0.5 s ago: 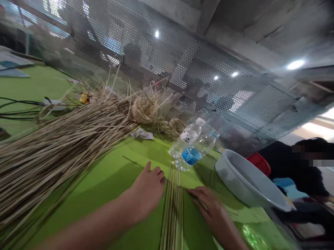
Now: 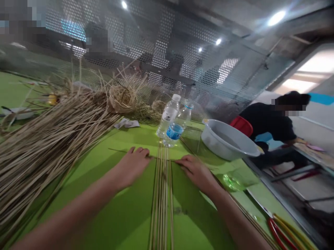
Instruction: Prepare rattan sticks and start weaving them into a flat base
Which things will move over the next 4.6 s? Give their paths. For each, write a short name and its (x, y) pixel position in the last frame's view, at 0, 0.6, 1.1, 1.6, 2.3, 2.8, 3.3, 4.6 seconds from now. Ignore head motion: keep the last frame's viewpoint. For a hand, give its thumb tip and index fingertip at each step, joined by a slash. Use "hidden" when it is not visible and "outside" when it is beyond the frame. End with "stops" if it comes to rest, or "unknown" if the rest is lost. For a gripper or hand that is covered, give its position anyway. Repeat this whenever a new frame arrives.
left hand: (142, 160)/(153, 161) (142, 161)/(152, 158) (143, 161)/(152, 156) (145, 165)/(152, 157) (142, 163)/(152, 156) (156, 171)/(158, 159) (164, 186)/(167, 165) (159, 176)/(162, 158)
right hand: (182, 165)/(175, 162) (184, 165)/(174, 160) (182, 167)/(174, 161) (182, 169)/(174, 163) (189, 162)/(181, 156) (203, 160)/(195, 156) (186, 178)/(181, 163) (184, 176)/(179, 162)

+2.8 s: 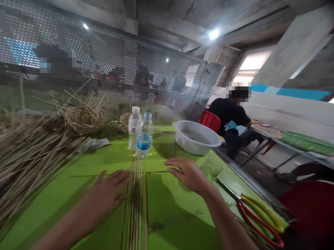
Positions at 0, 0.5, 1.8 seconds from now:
left hand: (128, 193)/(132, 178) (135, 209)/(139, 183) (128, 199)/(133, 177)
right hand: (171, 167)/(164, 164) (161, 190)/(156, 175) (159, 189)/(153, 174)

